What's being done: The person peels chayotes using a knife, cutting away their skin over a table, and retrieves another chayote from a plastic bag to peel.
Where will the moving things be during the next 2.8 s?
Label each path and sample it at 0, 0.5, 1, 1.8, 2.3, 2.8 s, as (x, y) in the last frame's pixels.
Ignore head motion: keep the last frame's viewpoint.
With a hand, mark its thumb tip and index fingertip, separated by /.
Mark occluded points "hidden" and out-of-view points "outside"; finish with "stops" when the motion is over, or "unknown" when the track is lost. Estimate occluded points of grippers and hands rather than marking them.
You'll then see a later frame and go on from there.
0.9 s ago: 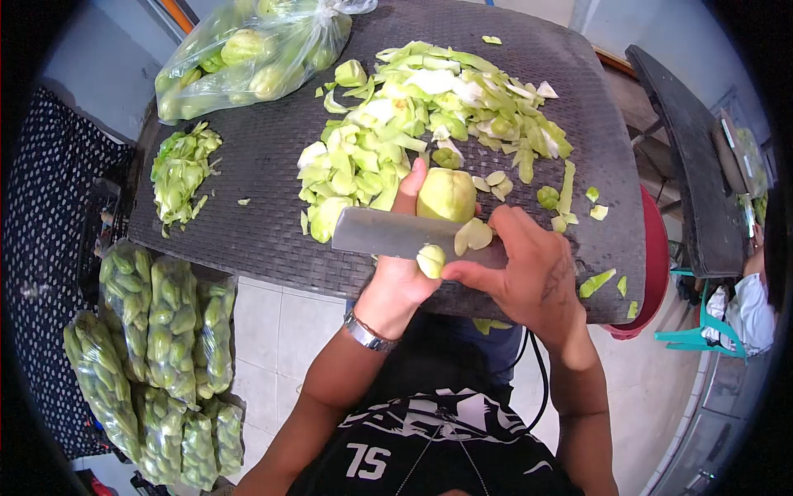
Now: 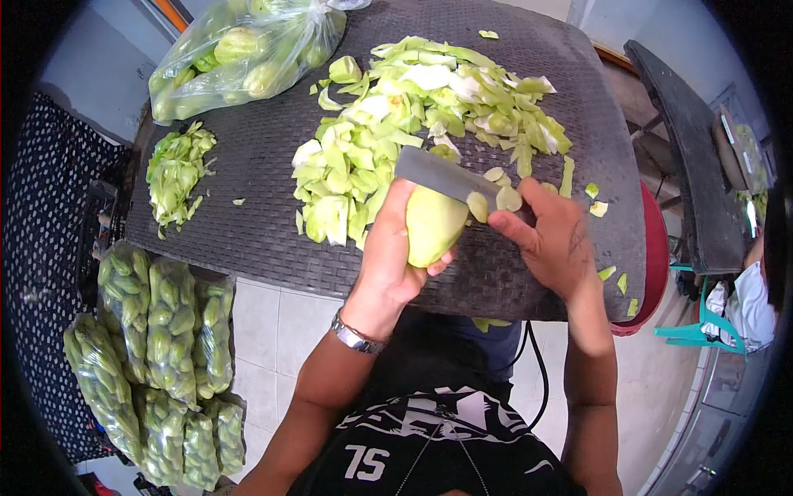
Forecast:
peeled chayote: (434, 226) (436, 212) (420, 229) (385, 224) (411, 217) (426, 214)
wide-bladed kitchen knife: (468, 187) (427, 224) (468, 171) (472, 189) (477, 185) (489, 155)
left hand: (401, 168)/(445, 185) (405, 168)/(446, 189) (383, 180)/(437, 197) (342, 185)/(408, 189) (335, 185)/(400, 158) (378, 184)/(436, 176)
right hand: (485, 222)/(523, 212) (451, 256)/(498, 224) (501, 191)/(536, 216) (489, 186)/(525, 215) (499, 178)/(530, 211) (510, 175)/(537, 205)

